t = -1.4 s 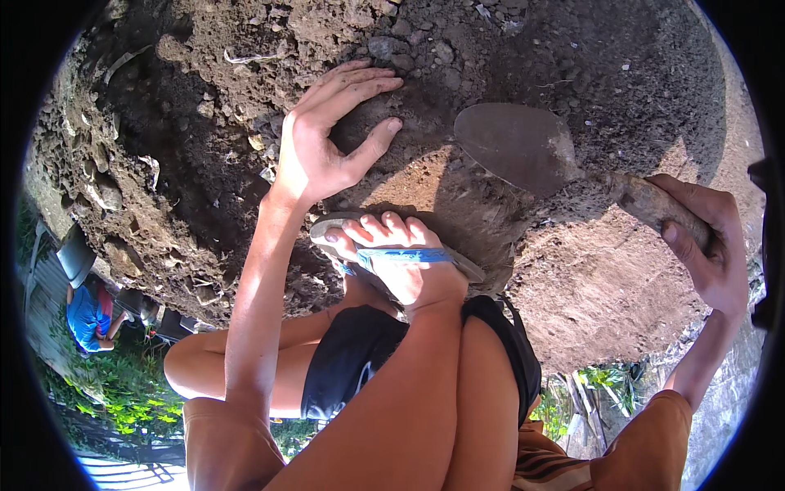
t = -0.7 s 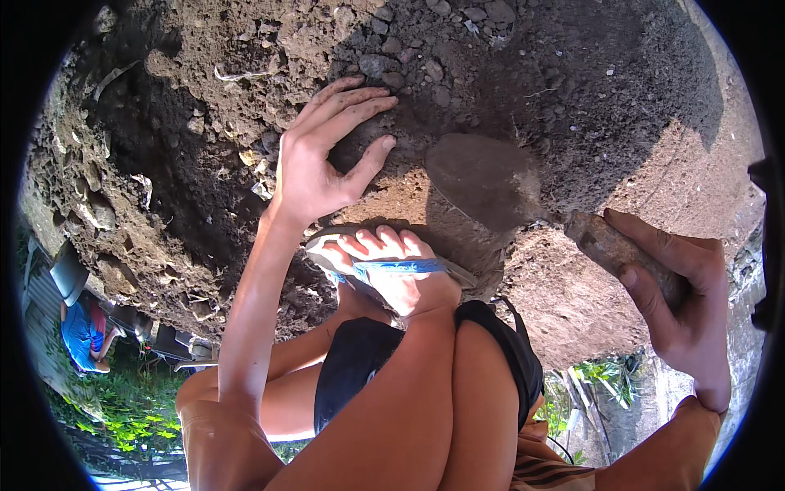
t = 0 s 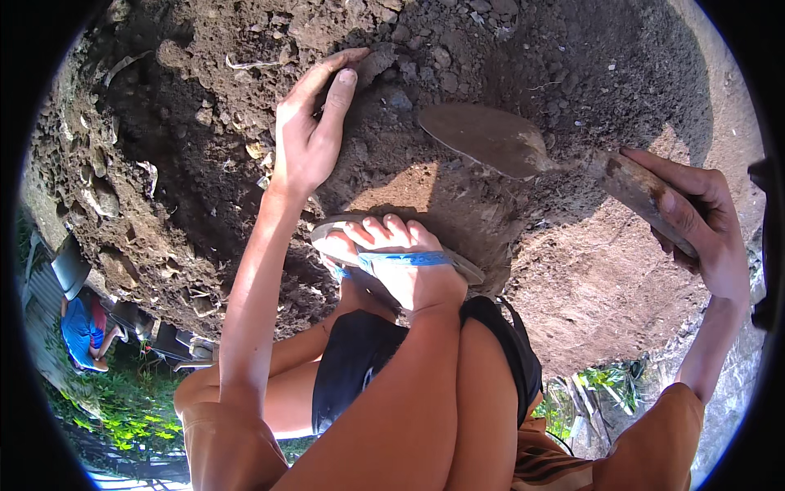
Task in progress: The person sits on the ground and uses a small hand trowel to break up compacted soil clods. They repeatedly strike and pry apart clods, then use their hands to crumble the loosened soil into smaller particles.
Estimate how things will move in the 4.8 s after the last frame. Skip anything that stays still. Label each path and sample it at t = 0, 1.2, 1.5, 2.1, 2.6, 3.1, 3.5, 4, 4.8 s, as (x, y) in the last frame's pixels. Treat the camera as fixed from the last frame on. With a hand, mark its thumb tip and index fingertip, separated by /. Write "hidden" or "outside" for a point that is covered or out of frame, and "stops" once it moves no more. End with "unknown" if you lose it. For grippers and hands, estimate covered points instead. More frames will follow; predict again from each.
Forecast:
metal hand trowel with wooden handle: (554, 166) (563, 134) (551, 141) (487, 173) (516, 116) (499, 136) (457, 141) (497, 93) (380, 97)
small dark soil clod: (370, 66) (356, 65) (362, 63) (361, 60) (356, 49) (358, 46) (342, 52) (338, 48) hidden
left hand: (353, 74)/(356, 53) (364, 86)/(353, 50) (370, 88)/(351, 47) (362, 89)/(344, 37) (355, 76)/(340, 27) (359, 79)/(351, 28) (352, 68)/(344, 22) (348, 67)/(338, 20) (282, 56)/(284, 33)
right hand: (647, 193)/(618, 157) (637, 127)/(607, 112) (625, 157)/(605, 125) (534, 234)/(532, 188) (598, 105)/(580, 95) (566, 142)/(550, 126) (513, 179)/(496, 130) (591, 64)/(579, 51) (464, 122)/(449, 75)

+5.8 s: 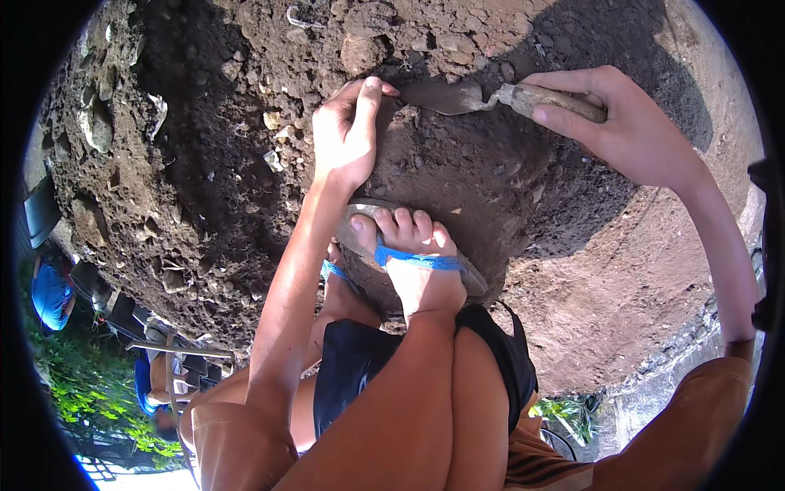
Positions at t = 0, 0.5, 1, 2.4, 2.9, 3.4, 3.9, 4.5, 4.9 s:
metal hand trowel with wooden handle: (491, 103) (476, 128) (497, 90) (430, 94) (522, 135) (510, 125) (498, 122) (482, 115) (479, 115)
large rough soil clod: hidden (388, 131) (366, 159) (221, 79) (233, 85) (255, 98) stops
left hand: (373, 82)/(386, 94) (391, 79)/(385, 96) (320, 104)/(312, 102) (241, 71)/(242, 90) unknown
right hand: (541, 118)/(534, 91) (527, 176)/(519, 143) (545, 148)/(538, 110) (468, 156)/(463, 126) (529, 193)/(518, 168) (514, 184)/(509, 161) (485, 194)/(500, 166) (464, 201)/(500, 164) (462, 199)/(495, 165)

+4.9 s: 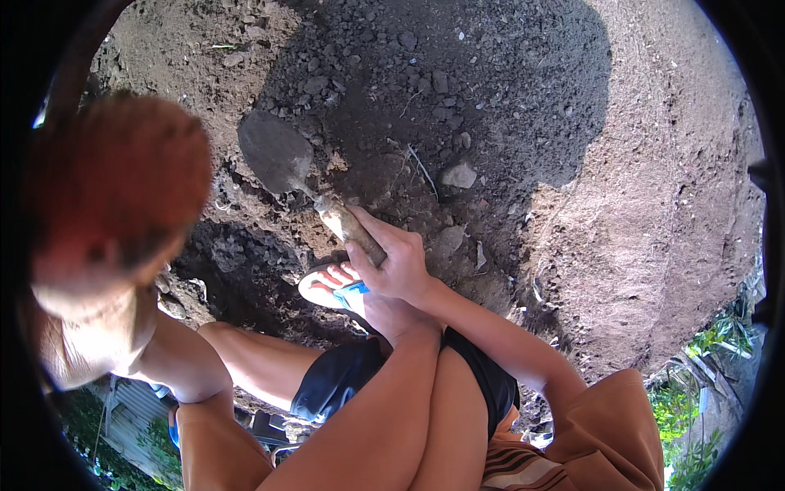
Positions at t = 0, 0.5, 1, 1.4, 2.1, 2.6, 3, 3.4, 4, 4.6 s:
metal hand trowel with wooden handle: (309, 193) (295, 201) (284, 213) (289, 222) (300, 283) outside (210, 347) (286, 274) (262, 290) (247, 295)
large rough soil clod: (228, 252) (228, 252) (228, 252) (235, 264) (248, 197) (253, 160) (263, 176) (258, 174) (247, 173) (245, 179)
right hand: (349, 247)/(354, 206) (355, 242)/(356, 208) (355, 244)/(355, 209) (358, 243)/(356, 211) (371, 277)/(379, 234) (387, 248)/(383, 187) (352, 218)/(357, 209) (373, 220)/(376, 220) (339, 227)/(358, 201) (323, 228)/(344, 203)

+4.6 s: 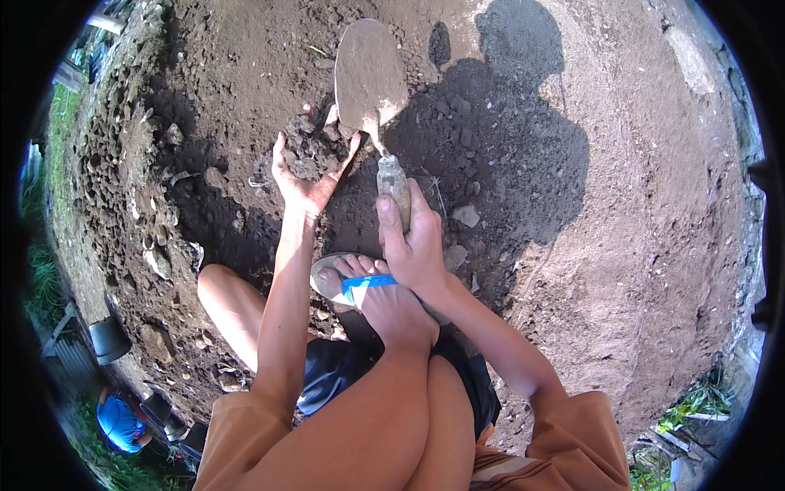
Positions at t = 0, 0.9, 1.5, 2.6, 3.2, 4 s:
metal hand trowel with wooden handle: (379, 145) (350, 158) (341, 171) (444, 138) (439, 125) (439, 125)
large rough soil clod: (314, 147) (305, 155) (304, 158) (293, 172) hidden hidden
handful of broken soil lumps: hidden hidden hidden (346, 128) (346, 128) (325, 163)
left hand: (280, 134)/(313, 119) (274, 131)/(313, 115) (284, 133)/(320, 118) (276, 154)/(291, 150) (298, 126)/(289, 123) (327, 178)/(301, 158)
right hand: (370, 200)/(382, 197) (369, 198)/(389, 190) (357, 208)/(383, 197) (451, 168)/(443, 185) (330, 137)/(336, 84) (319, 129)/(315, 122)

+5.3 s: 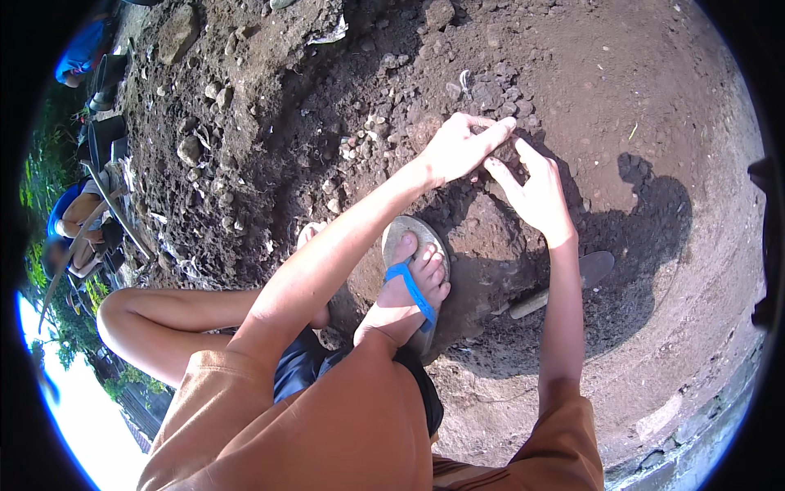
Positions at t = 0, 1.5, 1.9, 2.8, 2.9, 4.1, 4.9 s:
handful of small soil lumps: hidden hidden hidden (433, 124) (433, 124) (455, 138) (459, 157)
left hand: (509, 128)/(504, 150) (401, 129)/(409, 143) (394, 136)/(415, 149) (363, 131)/(378, 150) (376, 129)/(384, 142) (449, 137)/(439, 103) (454, 189)/(456, 112)
right hand: (491, 162)/(502, 151) (440, 134)/(447, 101) (430, 146)/(437, 116) outside (457, 72)/(466, 38) (458, 142)/(473, 117) (466, 201)/(487, 124)

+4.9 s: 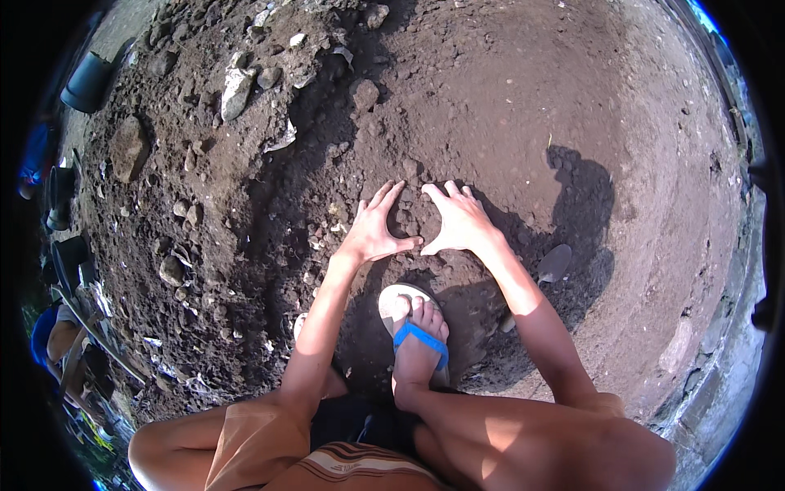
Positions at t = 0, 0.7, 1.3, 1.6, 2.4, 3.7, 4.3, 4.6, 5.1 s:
handful of small soil lumps: (413, 218) (412, 213) (437, 192) (459, 193) hidden hidden hidden hidden hidden
left hand: (419, 247)/(401, 181) (412, 247)/(398, 175) (438, 215)/(425, 168) (455, 210)/(446, 176) (450, 199)/(440, 191) (414, 189)/(405, 187) (410, 207)/(387, 184) (392, 217)/(378, 202) (388, 215)/(363, 196)
right hand: (431, 253)/(428, 183) (429, 236)/(415, 191) (440, 215)/(430, 173) (459, 212)/(451, 180) (513, 157)/(497, 157) (465, 163)/(459, 154) (418, 209)/(421, 186) (413, 207)/(423, 197) (392, 185)/(402, 170)

